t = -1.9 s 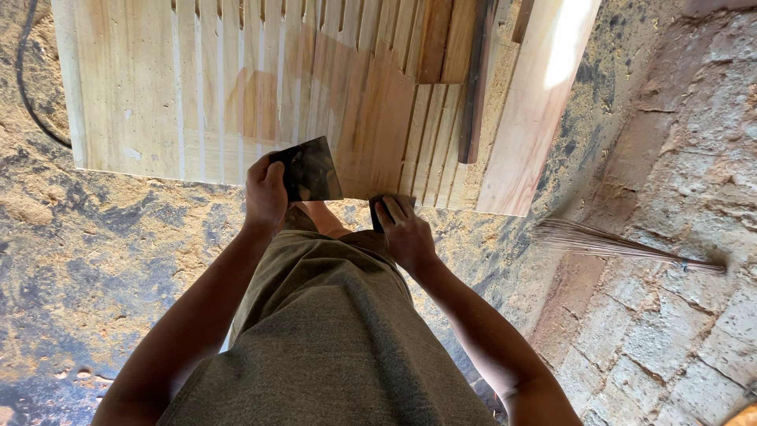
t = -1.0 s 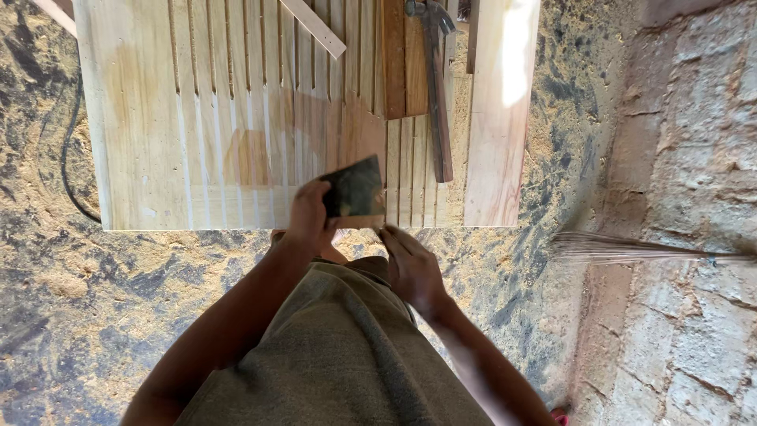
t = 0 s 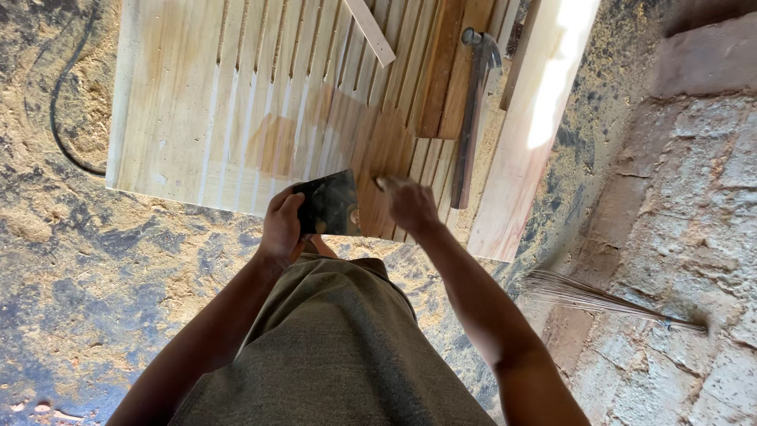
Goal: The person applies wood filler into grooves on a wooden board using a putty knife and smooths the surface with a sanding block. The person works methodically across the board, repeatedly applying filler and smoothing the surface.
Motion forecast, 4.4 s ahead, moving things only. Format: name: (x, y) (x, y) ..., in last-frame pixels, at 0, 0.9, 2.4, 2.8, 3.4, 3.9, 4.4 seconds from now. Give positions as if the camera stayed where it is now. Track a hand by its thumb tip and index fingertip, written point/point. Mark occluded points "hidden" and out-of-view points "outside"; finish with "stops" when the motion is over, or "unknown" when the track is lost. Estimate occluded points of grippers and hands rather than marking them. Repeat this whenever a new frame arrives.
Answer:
wide metal scraper blade with filler: (326, 205) (384, 221) (332, 162) (366, 168) (396, 221) (427, 305) (412, 348)
narrow metal putty blade: (389, 186) (421, 265) (407, 222) (425, 223) (429, 297) (450, 390) (374, 391)
left hand: (303, 193)/(316, 193) (361, 206)/(369, 203) (309, 139)/(323, 140) (344, 144)/(352, 150) (383, 194)/(392, 202) (414, 276)/(423, 288) (405, 312)/(410, 317)
right hand: (395, 182)/(382, 179) (415, 277)/(421, 256) (411, 219)/(409, 215) (429, 231)/(431, 222) (427, 308)/(422, 300) (433, 400)/(451, 395) (374, 390)/(384, 381)

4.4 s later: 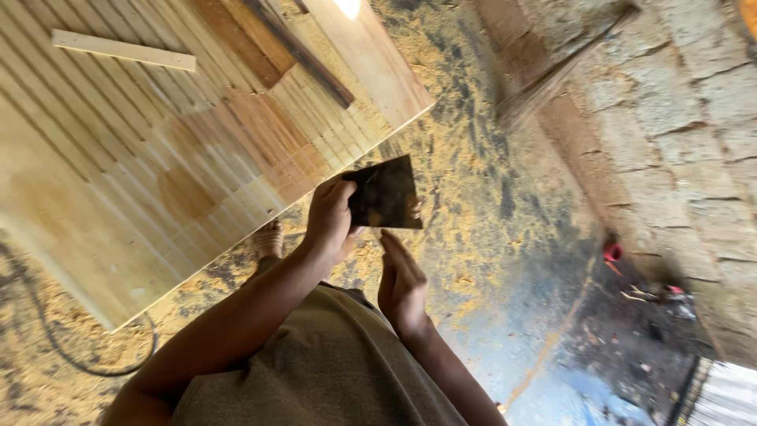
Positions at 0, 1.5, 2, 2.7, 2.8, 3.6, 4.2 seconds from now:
wide metal scraper blade with filler: (383, 195) (277, 194) (284, 188) (242, 178) (237, 178) (225, 178) (236, 185)
narrow metal putty blade: (392, 247) (341, 225) (319, 241) (321, 192) (316, 191) (307, 194) (305, 214)
left hand: (351, 178)/(360, 179) (260, 172)/(275, 174) (263, 165)/(273, 168) (219, 159)/(234, 162) (214, 158)/(229, 161) (202, 159)/(219, 162) (215, 169)/(228, 172)
right hand: (392, 247)/(389, 234) (345, 225)/(336, 211) (330, 241)/(318, 221) (318, 198)/(326, 188) (312, 198)/(320, 187) (304, 199)/(315, 192) (305, 221)/(306, 208)

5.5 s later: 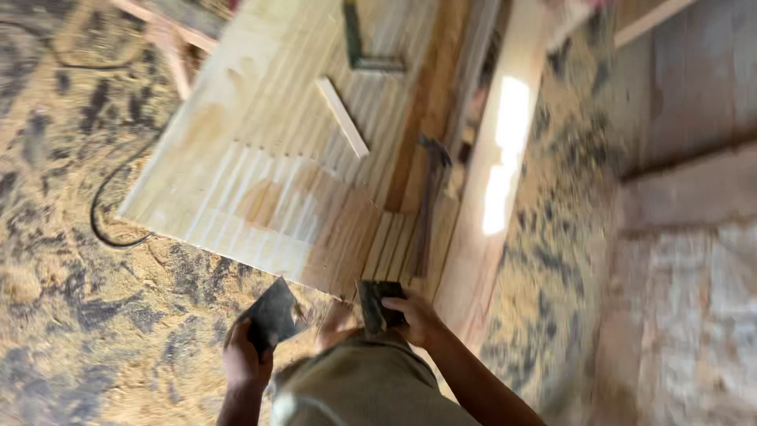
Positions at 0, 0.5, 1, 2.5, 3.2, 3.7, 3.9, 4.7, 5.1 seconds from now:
wide metal scraper blade with filler: (271, 316) outside outside (323, 384) (260, 378) (208, 363) (185, 324) (183, 266) (180, 266)
narrow metal putty blade: (381, 305) (386, 292) (340, 306) (373, 367) (314, 357) (258, 382) (301, 324) (370, 313) (354, 310)
left hand: (258, 327)/(252, 308) outside outside (316, 414)/(310, 400) (232, 403)/(236, 380) (169, 375)/(189, 352) (142, 343)/(166, 330) (157, 265)/(171, 259) (154, 255)/(157, 260)
right hand: (387, 298)/(382, 289) (385, 295)/(375, 293) (337, 290)/(339, 315) (376, 368)/(364, 364) (326, 377)/(311, 366) (269, 401)/(248, 374) (304, 330)/(306, 321) (369, 309)/(373, 307) (352, 303)/(358, 298)

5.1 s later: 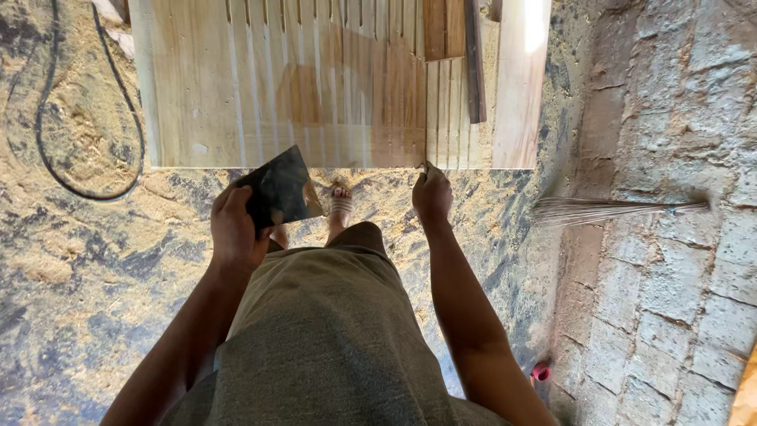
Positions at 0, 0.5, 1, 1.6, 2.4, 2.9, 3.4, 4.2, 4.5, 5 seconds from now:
wide metal scraper blade with filler: (279, 191) (331, 168) (392, 136) (416, 197) (462, 275) (467, 272) (467, 271) (449, 239) (448, 206) (421, 233)
narrow metal putty blade: (427, 172) (424, 176) (476, 134) (470, 186) (415, 168) (405, 152) (404, 147) (435, 139) (483, 186) (434, 165)
left hand: (247, 190)/(256, 194) (297, 164)/(303, 155) (364, 131)/(372, 122) (400, 217)/(394, 202) (464, 290)/(463, 287) (470, 287)/(471, 284) (469, 286)/(469, 283) (450, 257)/(438, 252) (440, 224)/(437, 215) (423, 249)/(415, 243)
right hand: (424, 166)/(425, 159) (427, 182)/(435, 165) (476, 133)/(467, 120) (476, 170)/(465, 184) (421, 164)/(425, 174) (409, 139)/(421, 157) (410, 134)/(421, 151) (433, 134)/(423, 153) (480, 181)/(477, 191) (436, 161)/(426, 169)

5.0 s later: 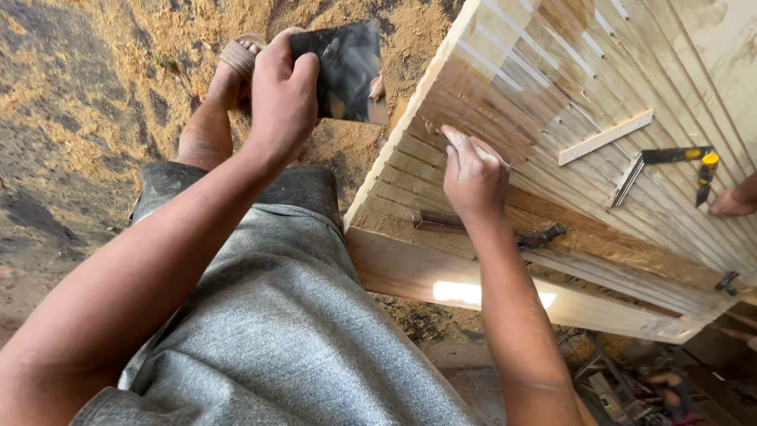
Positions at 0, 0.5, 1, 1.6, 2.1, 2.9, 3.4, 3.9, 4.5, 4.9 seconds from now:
wide metal scraper blade with filler: (339, 73) (257, 120) (260, 135) (289, 141) (304, 84) (247, 53) (248, 14) outside (107, 71) (97, 80)
narrow metal putty blade: (447, 137) (419, 134) (411, 146) (425, 165) (475, 165) (423, 113) (286, 63) (402, 86) (411, 80) (414, 92)
left hand: (307, 62)/(321, 53) (225, 110)/(237, 104) (232, 131)/(243, 126) (261, 128)/(275, 122) (264, 68)/(275, 63) (210, 26)/(227, 20) outside outside (53, 82)/(61, 69) (33, 95)/(51, 81)
right hand: (452, 142)/(446, 123) (417, 145)/(420, 122) (408, 156)/(408, 134) (430, 171)/(433, 149) (480, 171)/(484, 156) (415, 114)/(425, 103) (284, 91)/(307, 57) (432, 98)/(406, 80) (417, 100)/(406, 112) (416, 110)/(417, 116)

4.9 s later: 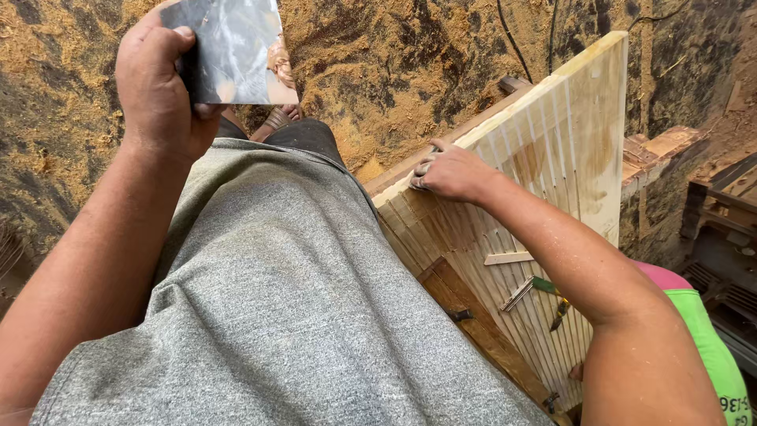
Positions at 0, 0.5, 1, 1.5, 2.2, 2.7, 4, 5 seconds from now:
wide metal scraper blade with filler: (235, 50) (223, 52) (261, 35) (561, 16) (649, 136) (602, 209) (590, 190) (598, 187)
narrow metal putty blade: (423, 168) (437, 163) (478, 106) (572, 114) (666, 237) (559, 236) (399, 146) (433, 140)
left hand: (178, 32)/(201, 31) (165, 37)/(179, 35) (208, 18)/(225, 17) outside (672, 109)/(670, 130) (626, 195)/(609, 210) (613, 199)/(599, 200) (614, 199)/(594, 199)
right hand: (420, 182)/(416, 186) (442, 175)/(449, 180) (500, 112)/(476, 102) (560, 162)/(607, 111) (642, 245)/(670, 244) (557, 234)/(546, 240) (401, 140)/(389, 142) (436, 143)/(431, 150)

